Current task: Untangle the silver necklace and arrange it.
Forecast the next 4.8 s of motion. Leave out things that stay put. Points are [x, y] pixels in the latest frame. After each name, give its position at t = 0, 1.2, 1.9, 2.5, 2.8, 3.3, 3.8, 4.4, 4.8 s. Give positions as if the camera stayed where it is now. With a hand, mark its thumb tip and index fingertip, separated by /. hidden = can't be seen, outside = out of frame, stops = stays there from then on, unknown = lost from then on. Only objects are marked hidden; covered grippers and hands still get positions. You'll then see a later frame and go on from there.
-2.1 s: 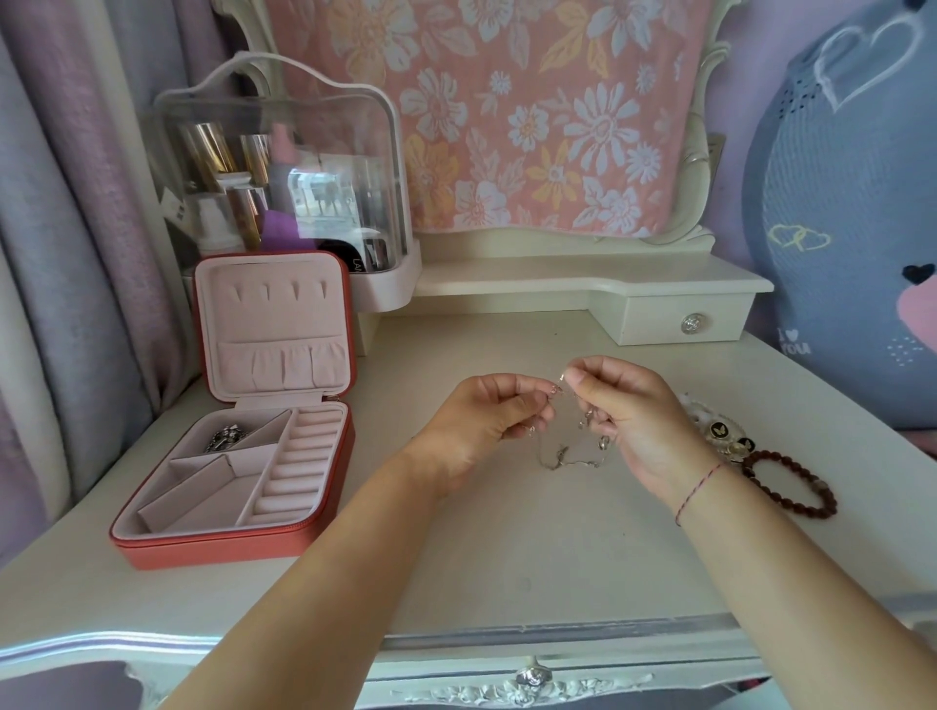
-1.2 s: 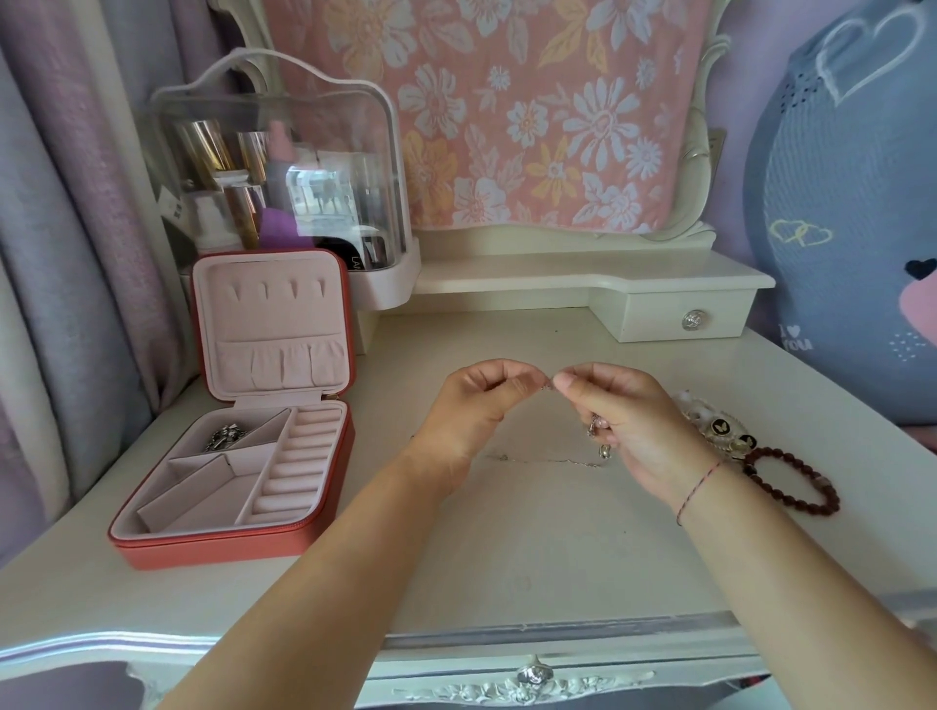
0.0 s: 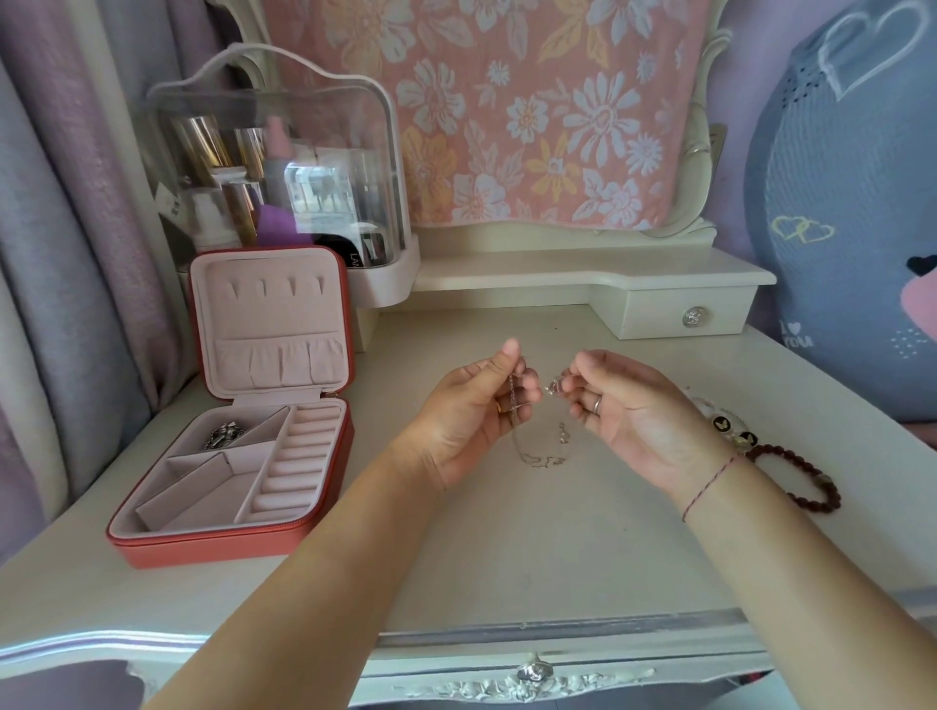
silver chain necklace: [539, 425] [520, 424] [535, 422] [536, 423] [540, 421] [527, 421] [520, 421] [515, 422] [538, 419]
left hand: [523, 345]/[524, 374] [527, 370]/[517, 375] [533, 366]/[521, 375] [531, 365]/[521, 373] [539, 371]/[528, 377] [531, 367]/[520, 371] [530, 363]/[520, 373] [532, 369]/[529, 375] [530, 390]/[528, 383]
right hand: [576, 353]/[573, 368] [557, 378]/[557, 377] [562, 375]/[564, 378] [561, 375]/[566, 380] [564, 371]/[566, 375] [568, 369]/[566, 377] [563, 371]/[565, 378] [563, 369]/[565, 377] [574, 356]/[572, 359]

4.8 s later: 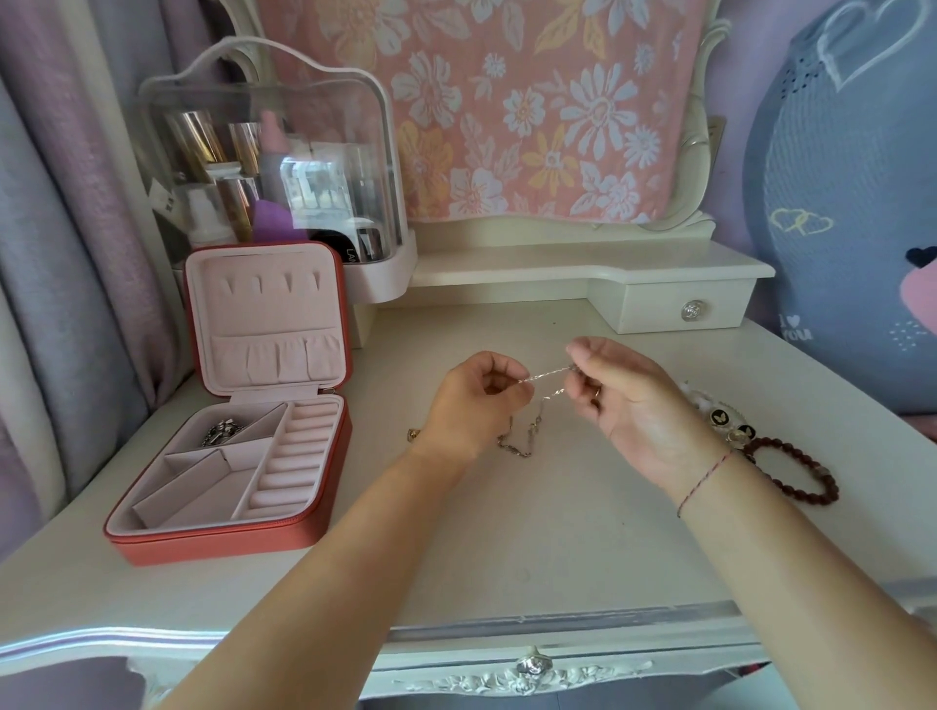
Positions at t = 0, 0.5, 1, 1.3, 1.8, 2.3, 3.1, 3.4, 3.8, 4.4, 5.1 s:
silver chain necklace: [536, 414] [536, 432] [543, 433] [545, 433] [559, 429] [557, 431] [553, 427] [547, 425] [547, 425] [554, 397] [550, 419]
left hand: [528, 385]/[525, 378] [542, 403]/[532, 389] [539, 373]/[541, 387] [538, 369]/[540, 391] [543, 367]/[557, 394] [560, 401]/[562, 400] [555, 384]/[567, 388] [559, 379]/[550, 392] [521, 322]/[531, 385] [410, 291]/[447, 334] [479, 310]/[535, 325]
right hand: [571, 350]/[570, 353] [559, 379]/[548, 358] [545, 385]/[542, 390] [559, 361]/[561, 381] [564, 361]/[550, 374] [565, 357]/[553, 370] [564, 361]/[558, 374] [558, 368]/[551, 380] [548, 378]/[546, 389] [571, 359]/[573, 375] [541, 377]/[531, 383]

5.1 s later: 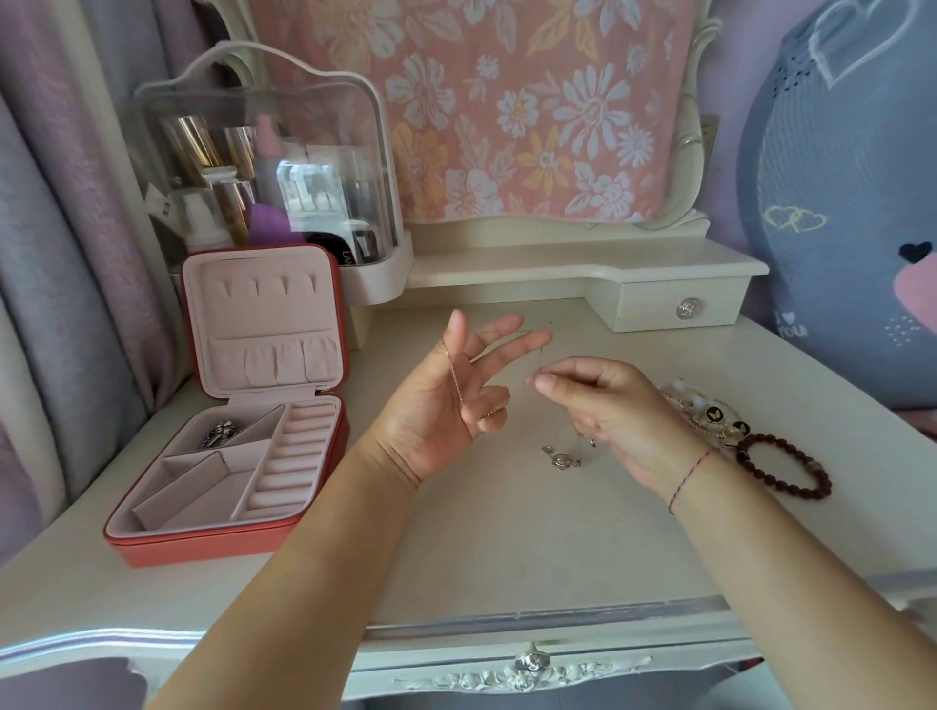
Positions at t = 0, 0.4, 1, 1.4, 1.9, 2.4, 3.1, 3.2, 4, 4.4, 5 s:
silver chain necklace: [545, 417] [526, 412] [547, 404] [540, 412] [555, 412] [555, 430] [539, 426] [548, 426] [547, 407] [537, 407] [547, 382]
left hand: [472, 310]/[530, 325] [461, 314]/[542, 326] [490, 319]/[538, 361] [535, 386]/[541, 383] [484, 362]/[480, 374] [551, 387]/[544, 381] [518, 384]/[521, 387] [504, 376]/[507, 377] [482, 335]/[499, 332] [477, 329]/[495, 326] [459, 342]/[463, 344]
right hand: [536, 376]/[526, 382] [538, 380]/[527, 379] [549, 368]/[552, 367] [540, 376]/[548, 375] [562, 371]/[566, 372] [546, 378]/[544, 380] [555, 369]/[557, 371] [554, 370]/[555, 371] [575, 369]/[565, 355] [576, 363]/[565, 361] [621, 309]/[630, 357]

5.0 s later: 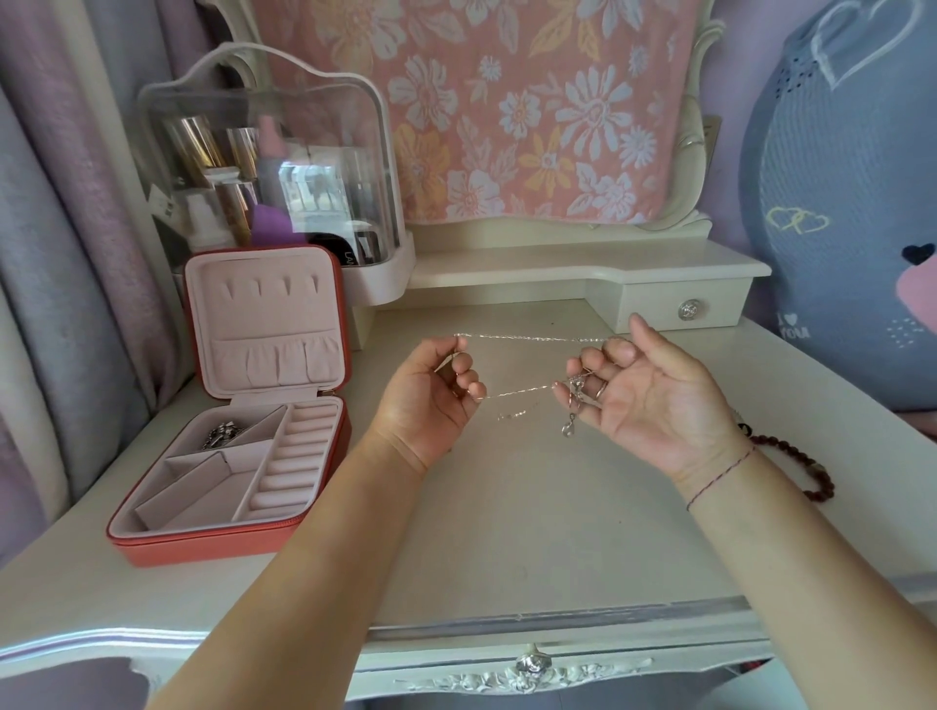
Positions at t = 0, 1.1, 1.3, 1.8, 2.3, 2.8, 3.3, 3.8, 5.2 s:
silver chain necklace: [549, 384] [551, 395] [547, 387] [520, 383] [502, 407] [529, 410] [531, 405] [526, 412] [502, 380]
left hand: [461, 343]/[466, 345] [544, 380]/[542, 378] [551, 386]/[547, 372] [500, 357]/[512, 360] [506, 354]/[515, 368] [540, 369]/[539, 383] [526, 365]/[533, 374] [535, 386]/[539, 390] [441, 338]/[466, 350]
right hand: [623, 310]/[632, 358] [591, 343]/[532, 326] [591, 346]/[532, 328] [591, 347]/[583, 354] [553, 370]/[556, 371] [543, 379]/[540, 384] [547, 372]/[551, 375] [554, 370]/[555, 373] [612, 343]/[612, 340]

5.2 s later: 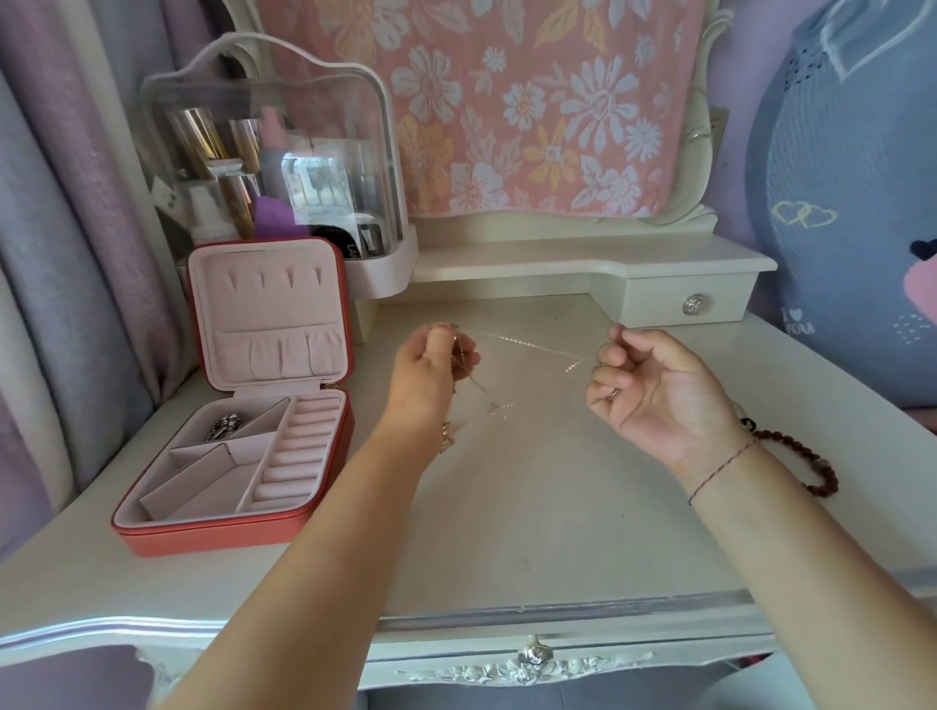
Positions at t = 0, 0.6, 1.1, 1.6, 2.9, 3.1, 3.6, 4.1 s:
silver chain necklace: [505, 373] [512, 389] [525, 400] [534, 417] [540, 418] [544, 411] [537, 408] [542, 379]
left hand: [444, 331]/[469, 343] [495, 339]/[504, 352] [531, 363]/[536, 360] [542, 377]/[540, 374] [536, 376]/[540, 350] [522, 362]/[523, 346] [479, 351]/[498, 342] [443, 358]/[468, 342]
right hand: [616, 336]/[616, 334] [589, 366]/[574, 359] [553, 365]/[546, 354] [549, 372]/[546, 373] [551, 370]/[548, 375] [565, 360]/[563, 363] [589, 342]/[593, 343] [603, 331]/[603, 338]

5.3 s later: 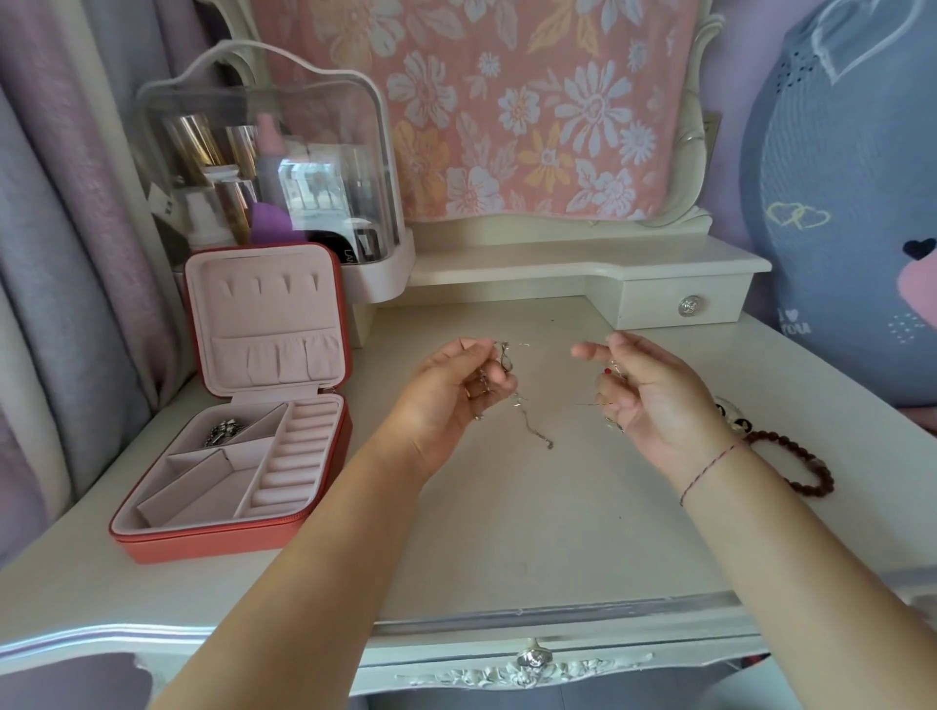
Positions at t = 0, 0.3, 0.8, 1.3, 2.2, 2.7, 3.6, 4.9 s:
silver chain necklace: [514, 378] [498, 367] [494, 372] [511, 369] [510, 375] [516, 385] [512, 369] [505, 380]
left hand: [491, 343]/[499, 358] [478, 335]/[492, 342] [472, 324]/[484, 331] [493, 332]/[507, 330] [502, 340]/[515, 342] [517, 356]/[529, 362] [479, 338]/[488, 343] [481, 333]/[501, 332]
right hand: [605, 336]/[608, 343] [606, 337]/[608, 338] [574, 365]/[570, 365] [539, 378]/[515, 373] [562, 363]/[559, 380] [566, 362]/[534, 350] [662, 316]/[647, 294] [555, 395]/[539, 396]

